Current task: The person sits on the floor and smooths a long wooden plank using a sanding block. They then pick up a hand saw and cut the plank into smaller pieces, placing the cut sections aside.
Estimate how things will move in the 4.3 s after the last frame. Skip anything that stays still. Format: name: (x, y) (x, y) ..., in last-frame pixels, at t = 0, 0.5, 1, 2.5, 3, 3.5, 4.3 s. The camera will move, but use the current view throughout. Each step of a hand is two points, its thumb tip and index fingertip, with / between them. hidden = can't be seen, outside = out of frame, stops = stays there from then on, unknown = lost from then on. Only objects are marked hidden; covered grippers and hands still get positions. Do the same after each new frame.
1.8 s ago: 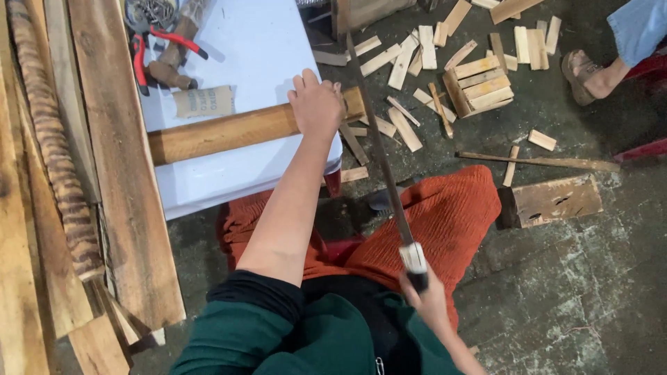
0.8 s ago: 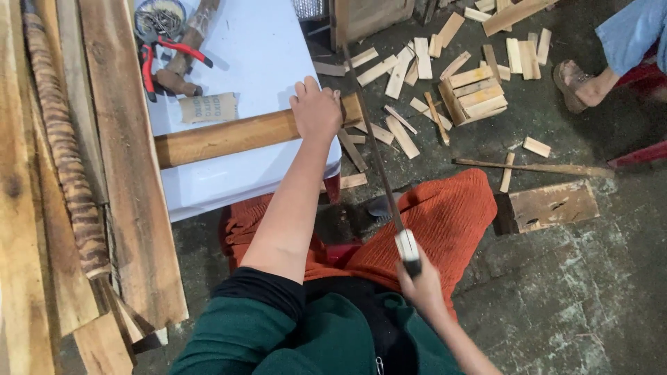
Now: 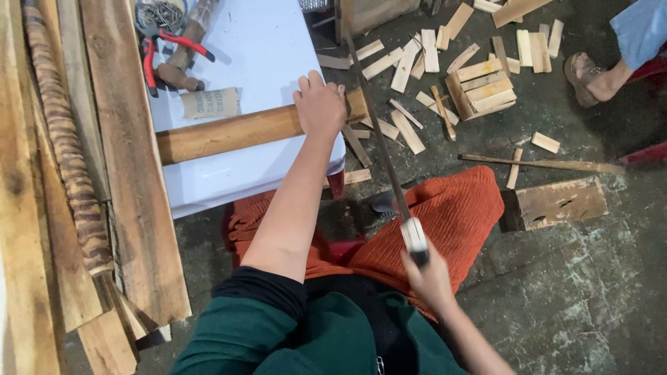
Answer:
hand saw with black handle: (386, 156) (381, 156) (399, 180) hidden hidden (471, 140) (479, 155)
short brown wooden plank: (246, 129) (246, 130) (246, 131) (247, 123) (231, 144) stops
long yellowish plank with dark knot: (15, 182) (15, 182) (15, 182) (15, 182) (15, 182) outside outside
left hand: (340, 86)/(330, 94) (339, 87)/(331, 93) (339, 85)/(332, 93) (343, 85)/(340, 86) (64, 70)/outside (44, 126)/(6, 137) (25, 217)/(7, 155)
right hand: (406, 256)/(411, 238) (398, 257)/(406, 234) (423, 285)/(429, 271) unknown

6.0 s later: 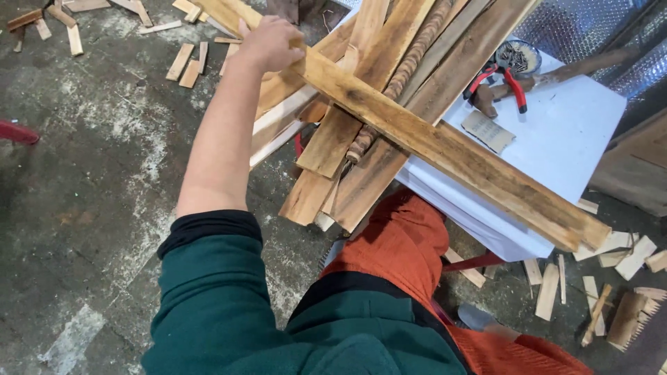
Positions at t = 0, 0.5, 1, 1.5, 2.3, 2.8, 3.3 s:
hand saw with black handle: hidden hidden (648, 341) (646, 348) (654, 356) stops
long yellowish plank with dark knot: (349, 92) (349, 90) (348, 97) (350, 102) (357, 96) (339, 55) (346, 72)
left hand: (297, 54)/(300, 40) (291, 34)/(291, 37) (291, 32)/(287, 32) (365, 92)/(358, 69) (384, 154)/(417, 122) (394, 80)/(406, 26) (415, 61)/(389, 30)

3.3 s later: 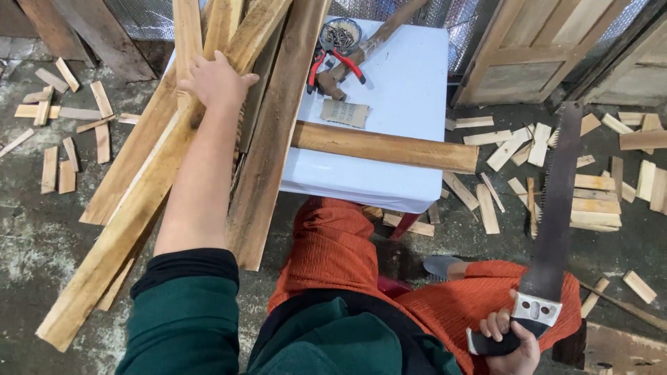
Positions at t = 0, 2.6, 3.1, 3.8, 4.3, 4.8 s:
long yellowish plank with dark knot: (193, 115) (203, 137) (203, 137) (203, 137) (194, 142) (182, 123)
left hand: (257, 75)/(218, 58) (149, 140)/(148, 140) (147, 139)/(147, 141) (133, 162)/(114, 165) (301, 195)/(317, 139) (266, 120)/(276, 75)

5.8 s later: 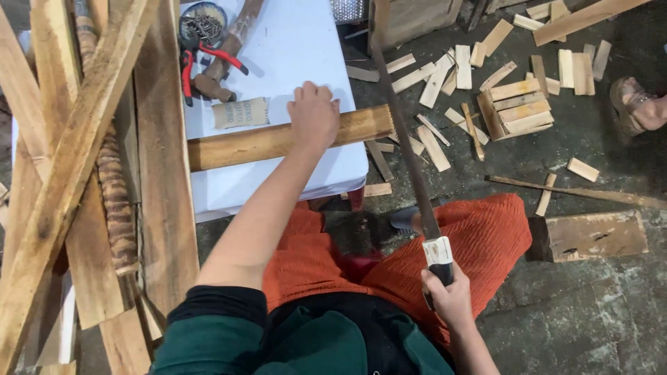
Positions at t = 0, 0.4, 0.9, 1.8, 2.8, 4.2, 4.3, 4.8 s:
hand saw with black handle: (414, 172) (410, 174) (408, 171) (403, 186) (400, 156) (403, 192) (407, 200) (386, 105)
left hand: (334, 104)/(327, 96) (329, 102)/(318, 108) (327, 103)/(318, 108) (365, 106)/(358, 108) (365, 102)/(357, 109) stops
right hand: (427, 274)/(429, 268) (424, 280)/(428, 263) (421, 270)/(427, 251) (416, 296)/(427, 266) (409, 253)/(419, 238) (417, 302)/(426, 276) (422, 310)/(429, 282) (394, 208)/(403, 186)

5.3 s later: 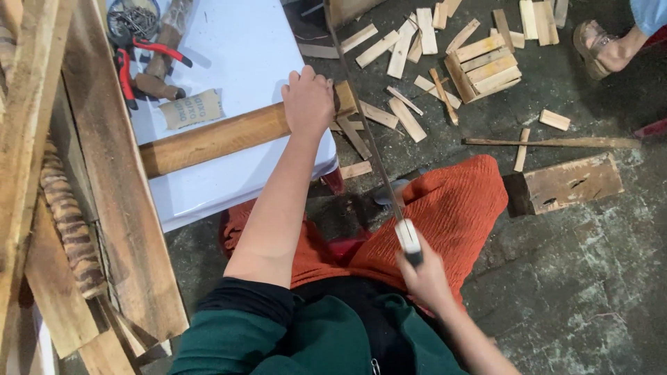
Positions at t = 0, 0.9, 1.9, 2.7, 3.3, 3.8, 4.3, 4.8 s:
hand saw with black handle: (375, 151) (370, 138) (355, 104) (370, 141) (382, 180) (344, 79) (368, 142) (365, 133)
right hand: (399, 254)/(402, 230) (390, 241)/(400, 221) (380, 203)/(386, 182) (393, 244)/(398, 219) (398, 280)/(408, 254) (363, 180)/(375, 160) (391, 243)/(400, 214) (385, 238)/(390, 210)

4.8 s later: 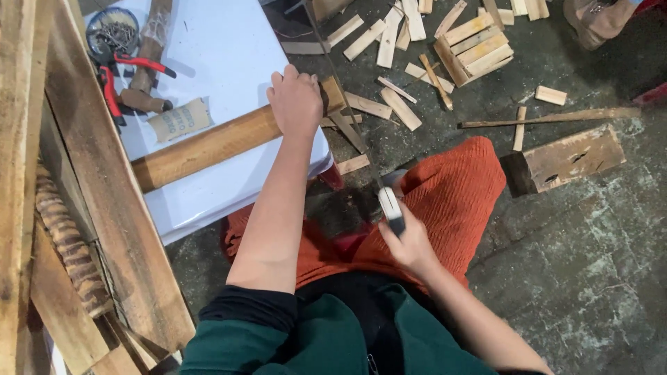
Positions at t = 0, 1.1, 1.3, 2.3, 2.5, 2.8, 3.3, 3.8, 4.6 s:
hand saw with black handle: (356, 125) (368, 153) (396, 171) (454, 145) (446, 139) (446, 140) (443, 140) (449, 140) (449, 137)
short brown wooden plank: (224, 141) (224, 137) (222, 137) (218, 131) (229, 119) (262, 102) (253, 115) (270, 116) (222, 130)
left hand: (312, 77)/(308, 86) (313, 77)/(309, 84) (314, 78)/(307, 87) (281, 127)/(270, 93) (296, 109)/(287, 75) (318, 83)/(319, 74) (303, 108)/(306, 94) (304, 101)/(306, 97) (296, 91)/(266, 108)
right hand: (384, 229)/(388, 201) (396, 265)/(400, 233) (421, 284)/(426, 267) (457, 241)/(460, 237) (456, 237)/(441, 209) stops

